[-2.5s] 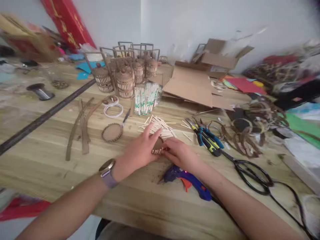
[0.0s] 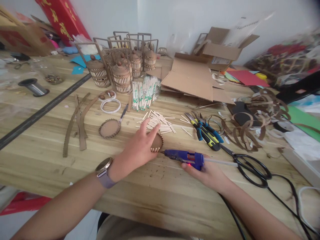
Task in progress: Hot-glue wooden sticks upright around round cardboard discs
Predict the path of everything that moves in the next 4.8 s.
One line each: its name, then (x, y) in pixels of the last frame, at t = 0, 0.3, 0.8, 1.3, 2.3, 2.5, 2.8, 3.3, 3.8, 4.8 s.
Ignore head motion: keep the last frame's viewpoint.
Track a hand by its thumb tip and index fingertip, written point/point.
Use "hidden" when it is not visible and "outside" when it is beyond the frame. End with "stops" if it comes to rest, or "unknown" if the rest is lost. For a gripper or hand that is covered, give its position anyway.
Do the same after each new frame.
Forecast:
short wooden stick: (187, 132) (187, 132) (187, 132) (187, 132) (187, 132) (187, 132) (187, 132) (183, 131) (181, 130) (162, 149)
right hand: (181, 163)/(181, 166) (179, 162)/(180, 165) (179, 163)/(178, 164) (179, 163)/(178, 163) (186, 156)/(187, 173) (183, 162)/(192, 181) (191, 138)/(191, 138) (186, 131)/(182, 129) (185, 131)/(182, 132) (165, 149)/(163, 150)

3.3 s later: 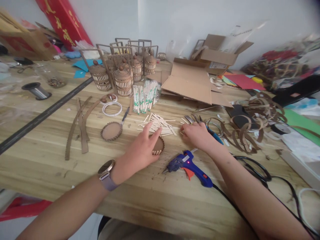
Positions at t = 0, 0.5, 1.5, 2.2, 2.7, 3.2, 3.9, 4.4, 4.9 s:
blue hot glue gun: (186, 164) (186, 164) (186, 164) (186, 164) (186, 164) (186, 164) (193, 153) (196, 156) (192, 158)
short wooden stick: (183, 133) (182, 133) (163, 151) (162, 151) (162, 152) (160, 153) hidden hidden hidden
right hand: (186, 133)/(183, 131) (185, 134)/(182, 134) (166, 151)/(165, 153) (162, 151)/(164, 155) (162, 151)/(165, 155) (184, 159)/(192, 164) (198, 168)/(198, 167) (190, 163)/(191, 169) (184, 164)/(181, 163)

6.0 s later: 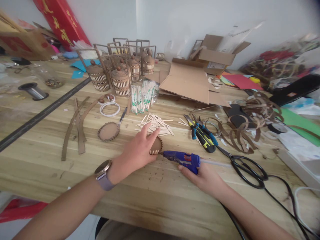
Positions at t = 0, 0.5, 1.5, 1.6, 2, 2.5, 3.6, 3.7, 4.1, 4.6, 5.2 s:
blue hot glue gun: (185, 160) (183, 163) (180, 169) (180, 169) (180, 169) (180, 169) (180, 169) (180, 169) (180, 169) (180, 169) (200, 144)
blue-handled pliers: (200, 129) (200, 129) (200, 129) (200, 129) (200, 129) (200, 129) (200, 129) (200, 129) (202, 125) (206, 126) (206, 126)
short wooden stick: hidden hidden (170, 131) (170, 131) (170, 132) (163, 151) (161, 152) (160, 152) (159, 152) hidden hidden

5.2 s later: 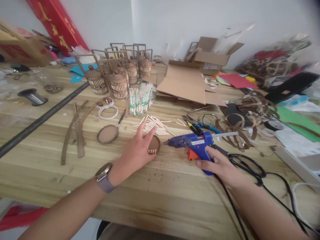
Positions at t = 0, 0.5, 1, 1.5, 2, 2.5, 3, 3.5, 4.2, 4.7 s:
blue hot glue gun: (196, 143) (188, 155) (183, 159) (181, 158) (181, 158) (181, 158) (181, 158) (185, 166) (183, 168) (183, 168)
short wooden stick: hidden hidden hidden hidden hidden hidden hidden hidden (170, 132) (162, 150)
right hand: (192, 160)/(190, 155) (180, 161)/(178, 160) (177, 164)/(176, 164) (176, 163)/(175, 163) (176, 163)/(174, 162) (175, 163)/(174, 161) (176, 163)/(174, 161) (182, 167)/(187, 181) (174, 135)/(170, 132) (164, 149)/(161, 153)

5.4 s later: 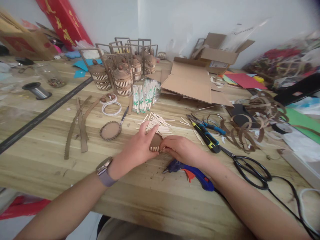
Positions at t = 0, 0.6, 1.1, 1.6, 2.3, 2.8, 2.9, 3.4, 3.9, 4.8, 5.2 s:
blue hot glue gun: (186, 169) (186, 169) (186, 169) (186, 169) (186, 169) (186, 165) (188, 160) (193, 145) (190, 147) (194, 150) (190, 159)
left hand: (155, 151)/(158, 126) (155, 151)/(160, 127) (154, 151)/(160, 127) (155, 151)/(160, 127) (154, 154)/(160, 129) (154, 153)/(160, 126) (154, 154)/(161, 127) (152, 153)/(161, 138) (153, 155)/(156, 146) (155, 153)/(163, 133) (154, 152)/(162, 133)
right hand: (165, 148)/(162, 154) (162, 147)/(162, 153) (162, 147)/(161, 152) (161, 147)/(160, 151) (181, 150)/(186, 154) (196, 175)/(198, 172) (196, 172)/(198, 167) (185, 156)/(185, 155) (181, 155)/(186, 159) (184, 159)/(182, 157) (182, 164)/(180, 164)

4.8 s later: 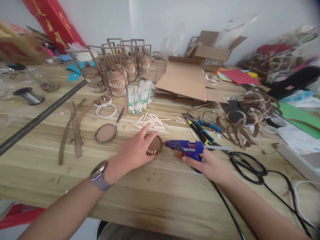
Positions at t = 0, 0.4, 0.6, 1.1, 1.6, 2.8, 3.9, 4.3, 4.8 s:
blue hot glue gun: (189, 149) (186, 158) (184, 160) (182, 161) (181, 162) (177, 167) stops
short wooden stick: hidden hidden hidden hidden hidden hidden (181, 130) (168, 142) (158, 151)
right hand: (179, 158)/(178, 156) (178, 164)/(176, 163) (177, 165)/(179, 166) (176, 166)/(175, 161) (176, 165)/(179, 168) (181, 154)/(189, 167) (185, 133)/(181, 131) (170, 141)/(168, 142) (160, 151)/(159, 151)

